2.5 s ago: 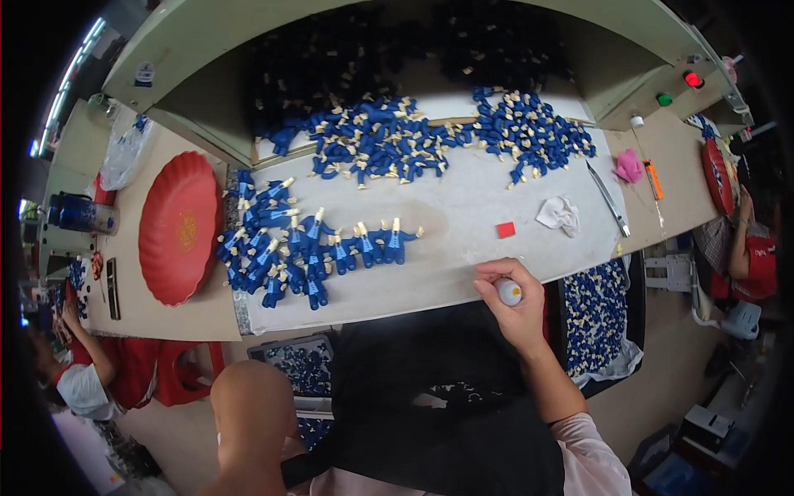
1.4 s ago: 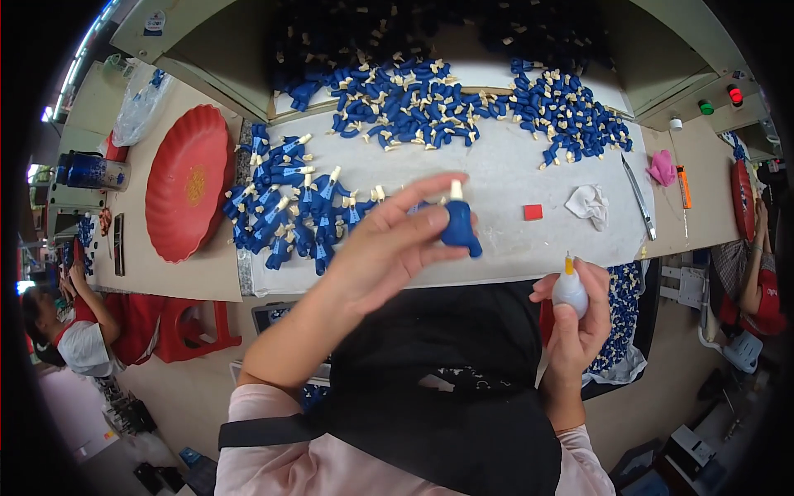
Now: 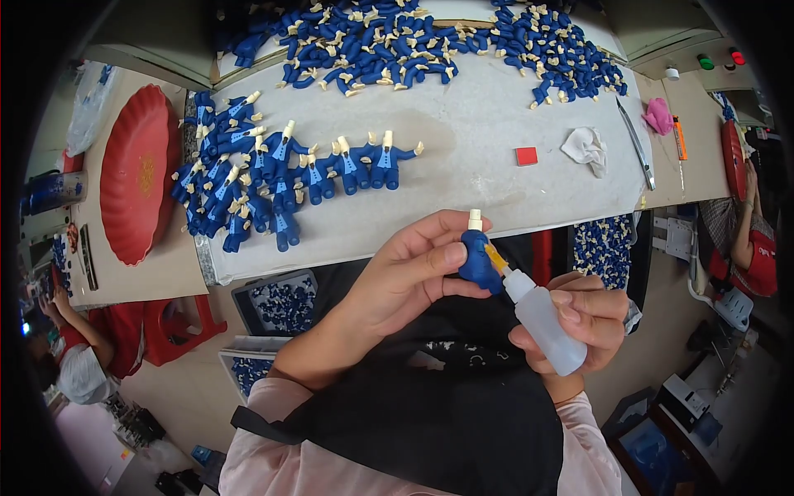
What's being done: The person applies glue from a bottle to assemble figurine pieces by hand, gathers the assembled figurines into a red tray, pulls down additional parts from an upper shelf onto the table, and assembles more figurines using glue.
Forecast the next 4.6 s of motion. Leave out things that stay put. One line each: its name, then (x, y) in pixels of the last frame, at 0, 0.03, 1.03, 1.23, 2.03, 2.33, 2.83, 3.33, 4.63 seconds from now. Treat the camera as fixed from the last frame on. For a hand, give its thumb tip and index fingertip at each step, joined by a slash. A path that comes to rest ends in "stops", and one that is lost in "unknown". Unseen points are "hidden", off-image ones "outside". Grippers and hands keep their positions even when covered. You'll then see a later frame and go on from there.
glue bottle with yellow nozzle: (542, 320) (542, 320) (534, 324) (535, 323) (538, 315) (562, 309) (555, 123) (618, 241) (546, 304)
blue figurine body: (479, 257) (479, 257) (470, 236) (471, 239) (480, 252) (465, 238) (465, 231) (480, 234) (486, 253)
small blue figurine arm: hidden hidden hidden hidden hidden hidden hidden (542, 214) (496, 255)
left hand: (456, 245)/(483, 223) (456, 245)/(483, 223) (454, 238)/(470, 207) (454, 236)/(478, 211) (461, 241)/(484, 220) (448, 230)/(470, 208) (444, 221)/(473, 196) (456, 224)/(485, 208) (472, 251)/(490, 227)
right hand: (501, 342)/(561, 314) (501, 342)/(560, 314) (484, 343)/(547, 319) (492, 339)/(549, 313) (496, 332)/(554, 305) (512, 327)/(582, 295) (559, 120)/(549, 93) (553, 225)/(572, 219) (505, 262)/(508, 253)

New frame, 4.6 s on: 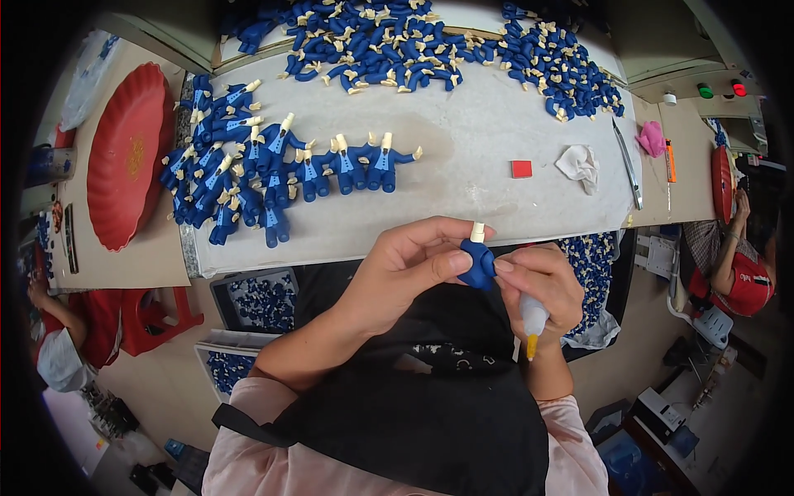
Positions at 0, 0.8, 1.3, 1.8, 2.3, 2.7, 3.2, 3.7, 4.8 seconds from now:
glue bottle with yellow nozzle: (533, 315) (498, 344) (506, 337) (520, 326) (518, 324) (506, 358) (515, 342) (525, 336) (513, 342)
blue figurine body: (476, 262) (469, 262) (473, 275) (479, 276) (473, 276) (468, 293) (480, 282) (484, 274) (487, 270)
small blue figurine arm: (486, 264) (473, 273) (463, 281) (466, 272) (458, 272) (453, 293) (468, 292) (470, 271) (474, 276)
left hand: (464, 259)/(482, 236) (467, 270)/(484, 236) (454, 257)/(486, 243) (455, 252)/(487, 245) (447, 249)/(479, 243) (447, 264)/(477, 263) (451, 268)/(493, 241) (459, 265)/(496, 241) (470, 260)/(498, 233)
right hand: (495, 271)/(499, 263) (483, 299)/(494, 287) (477, 304)/(492, 289) (483, 300)/(498, 283) (479, 300)/(493, 280) (474, 327)/(480, 312) (487, 309)/(497, 297) (489, 300)/(504, 289) (494, 300)/(502, 294)

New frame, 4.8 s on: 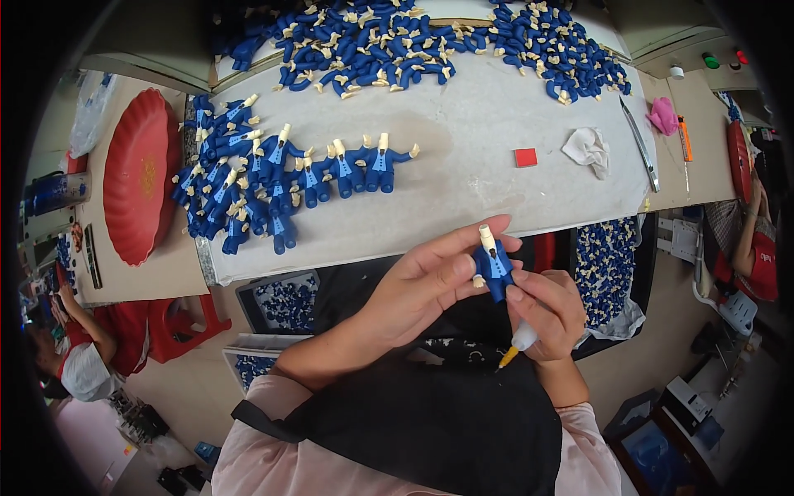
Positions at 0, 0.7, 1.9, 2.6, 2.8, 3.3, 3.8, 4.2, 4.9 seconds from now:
glue bottle with yellow nozzle: (524, 337) (587, 313) (418, 213) (452, 233) (446, 219) (570, 273) (553, 317) (539, 313) (524, 314)
blue figurine body: (494, 264) (475, 259) (354, 277) (366, 266) (375, 259) (460, 252) (461, 259) (461, 259) (452, 253)
blue figurine with two arms: (380, 164) (380, 164) (385, 165) (408, 179) (379, 176) stops
left hand: (472, 255)/(503, 225) (458, 246)/(486, 226) (339, 273)/(356, 244) (349, 260)/(367, 231) (356, 253)/(377, 221) (442, 240)/(477, 214) (447, 247)/(474, 217) (446, 246)/(473, 217) (440, 248)/(458, 212)
right hand: (504, 294)/(511, 289) (550, 331)/(600, 296) (414, 190)/(400, 173) (442, 210)/(427, 190) (429, 206)/(413, 170) (539, 289)/(578, 247) (509, 341)/(567, 307) (497, 332)/(552, 305) (488, 331)/(534, 313)

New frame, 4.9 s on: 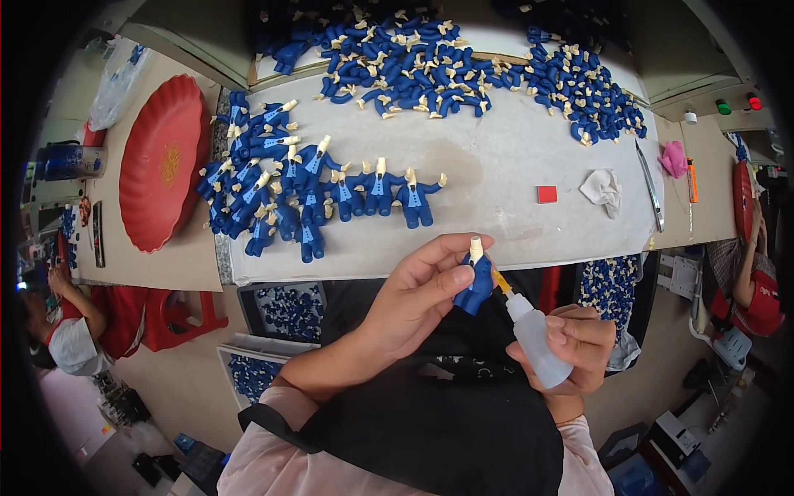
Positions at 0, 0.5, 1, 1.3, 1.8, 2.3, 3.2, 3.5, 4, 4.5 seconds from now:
glue bottle with yellow nozzle: (537, 339) (540, 334) (543, 334) (543, 331) (541, 333) (577, 325) (570, 124) (561, 127) (542, 135) (598, 295)
blue figurine body: (475, 278) (474, 274) (479, 281) (481, 280) (477, 277) (475, 272) (464, 268) (464, 268) (464, 267) (512, 272)
small blue figurine arm: hidden hidden hidden hidden hidden hidden (548, 114) (533, 117) (501, 124) (560, 263)
left hand: (466, 272)/(483, 240) (467, 268)/(485, 238) (472, 266)/(496, 246) (472, 267)/(496, 247) (471, 272)/(488, 243) (466, 265)/(484, 238) (444, 256)/(473, 231) unknown
right hand: (502, 352)/(547, 337) (503, 351)/(555, 323) (505, 351)/(557, 321) (505, 349)/(560, 322) (505, 349)/(556, 322) (541, 343)/(597, 316) (551, 125)/(560, 112) (544, 121)/(554, 110) (507, 132)/(514, 121) (555, 273)/(565, 257)

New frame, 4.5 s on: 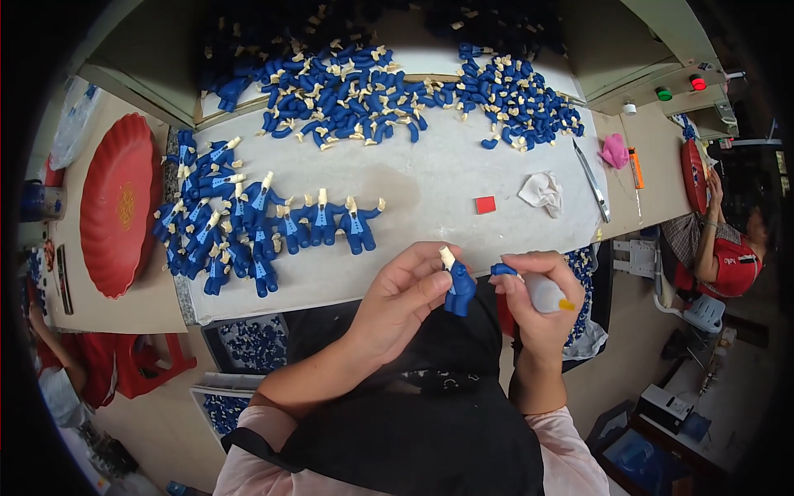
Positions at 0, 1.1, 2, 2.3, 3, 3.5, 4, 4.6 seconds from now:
glue bottle with yellow nozzle: (546, 294) (519, 315) (521, 318) (516, 323) (504, 318) (510, 295) (504, 290) (507, 281)
blue figurine body: (458, 284) (458, 289) (459, 287) (457, 288) (452, 285) (455, 279) (451, 274) (453, 266)
small blue figurine arm: (504, 269) (478, 283) (483, 290) (477, 293) (472, 288) (474, 274) (470, 269) (471, 260)
left hand: (442, 275)/(453, 251) (453, 295)/(455, 268) (456, 295)/(459, 269) (455, 297)/(457, 276) (451, 293)/(450, 274) (453, 284)/(452, 262) (451, 276)/(449, 258) (454, 271)/(453, 252)
right hand: (500, 279)/(508, 263) (483, 292)/(494, 283) (487, 298)/(491, 284) (481, 304)/(486, 286) (476, 299)/(482, 283) (479, 284)/(483, 272) (473, 277)/(477, 264) (476, 271)/(479, 259)

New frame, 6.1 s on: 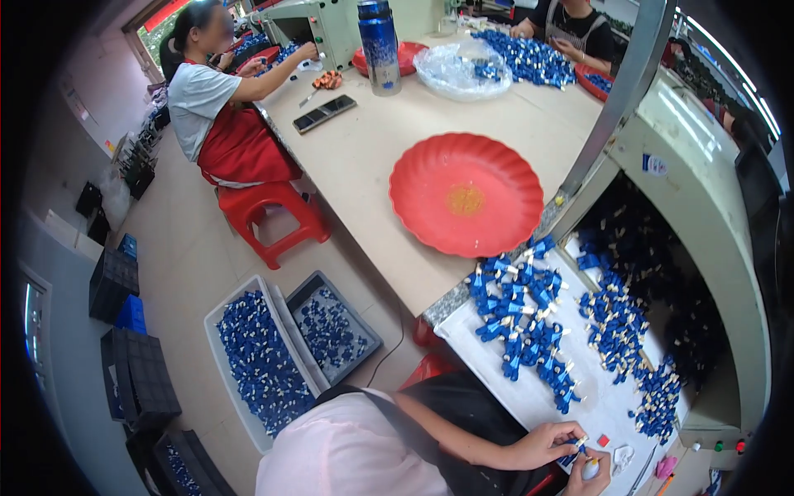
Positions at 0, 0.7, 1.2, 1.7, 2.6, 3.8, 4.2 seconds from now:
glue bottle with yellow nozzle: (591, 469) (592, 468) (590, 470) (590, 469) (564, 484) (561, 486) (563, 494)
blue figurine body: (573, 450) (576, 451) (574, 451) (576, 449) (563, 454) (559, 458) (570, 464)
left hand: (575, 452)/(582, 442) (577, 450)/(583, 439) (576, 452)/(582, 441) (575, 451)/(583, 440) (560, 457)/(569, 450) (557, 460)/(565, 452) (563, 457)/(574, 449)
right hand: (581, 461)/(586, 458) (582, 462)/(588, 455) (581, 463)/(587, 458) (582, 462)/(588, 454) (563, 468)/(577, 463) (562, 471)/(575, 468) (557, 470)/(585, 465)

